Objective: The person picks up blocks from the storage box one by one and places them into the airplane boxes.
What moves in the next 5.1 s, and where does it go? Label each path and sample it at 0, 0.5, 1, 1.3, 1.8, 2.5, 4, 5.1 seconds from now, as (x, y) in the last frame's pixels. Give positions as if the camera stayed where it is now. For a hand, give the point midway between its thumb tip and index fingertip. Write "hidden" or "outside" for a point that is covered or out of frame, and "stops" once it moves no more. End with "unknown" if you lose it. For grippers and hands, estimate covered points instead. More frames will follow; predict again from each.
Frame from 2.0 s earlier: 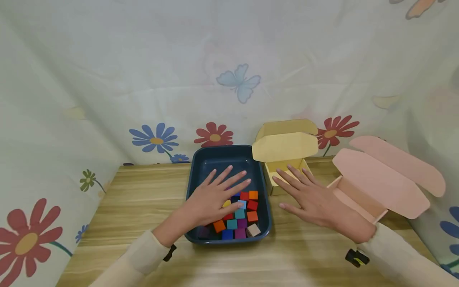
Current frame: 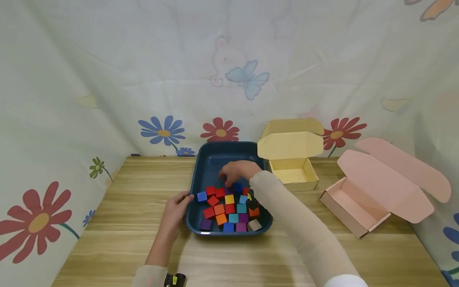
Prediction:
purple block: (227, 183) (227, 183) (227, 182) (228, 178) (241, 168) (291, 171) (348, 195) (363, 222)
right hand: (218, 182) (220, 184) (221, 184) (221, 179) (234, 172) (283, 173) (335, 200) (344, 207)

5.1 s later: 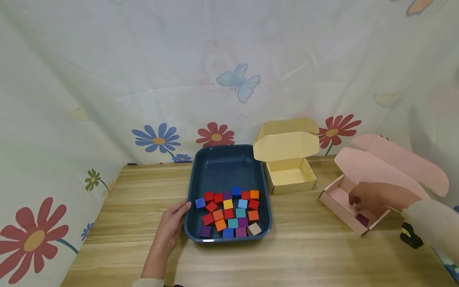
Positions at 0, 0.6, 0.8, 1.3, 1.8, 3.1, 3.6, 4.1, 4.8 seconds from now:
blue block: (200, 203) (200, 203) (200, 203) (200, 203) (200, 203) (200, 203) (199, 204) (202, 199) (222, 185)
right hand: (343, 206) (322, 165) (316, 162) (288, 161) (242, 166) (192, 206) (194, 203) (197, 200) (216, 187)

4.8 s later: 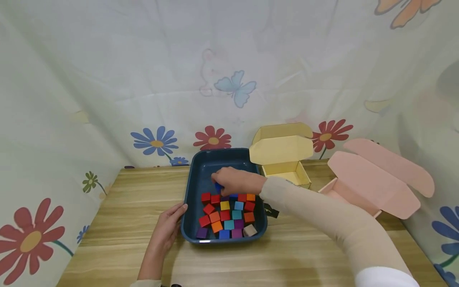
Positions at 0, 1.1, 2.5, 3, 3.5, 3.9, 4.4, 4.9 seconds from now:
blue block: (219, 187) (282, 175) (351, 205) (355, 213) (359, 218) stops
right hand: (213, 189) (274, 174) (341, 209) (346, 218) unknown

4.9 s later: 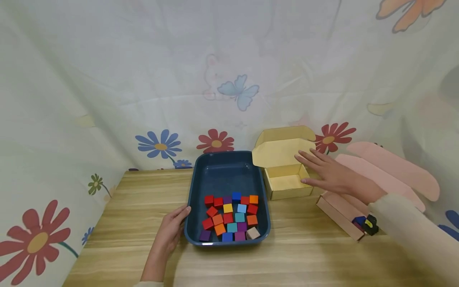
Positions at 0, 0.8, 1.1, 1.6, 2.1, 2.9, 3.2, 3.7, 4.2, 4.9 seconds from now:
red block: (209, 200) (209, 200) (209, 200) (209, 200) (209, 200) (208, 200) (207, 200) (208, 192) (220, 184) (245, 176)
right hand: (292, 168) (240, 178) (224, 184) (209, 188) (205, 193) (204, 202) (201, 203) (203, 195) (214, 187) (239, 178)

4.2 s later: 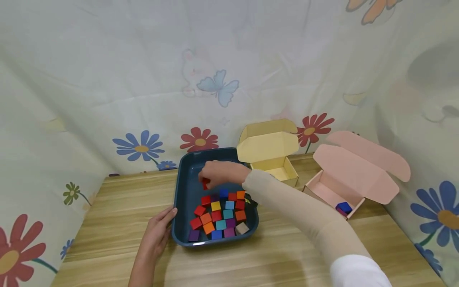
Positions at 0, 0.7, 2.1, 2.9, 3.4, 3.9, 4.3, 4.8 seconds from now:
red block: (206, 183) (231, 173) (324, 181) (341, 197) (346, 200) (351, 203) stops
right hand: (200, 186) (224, 176) (313, 184) (328, 196) (331, 192) unknown

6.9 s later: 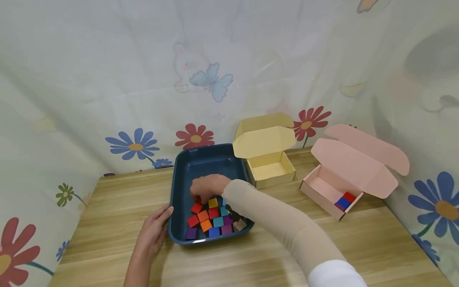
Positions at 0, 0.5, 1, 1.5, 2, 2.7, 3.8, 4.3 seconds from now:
red block: (199, 198) (200, 191) (222, 178) (243, 173) (268, 171) (312, 167) (323, 192) (327, 195)
right hand: (197, 203) (196, 196) (216, 182) (236, 176) (261, 173) (303, 171) (315, 198) (319, 198)

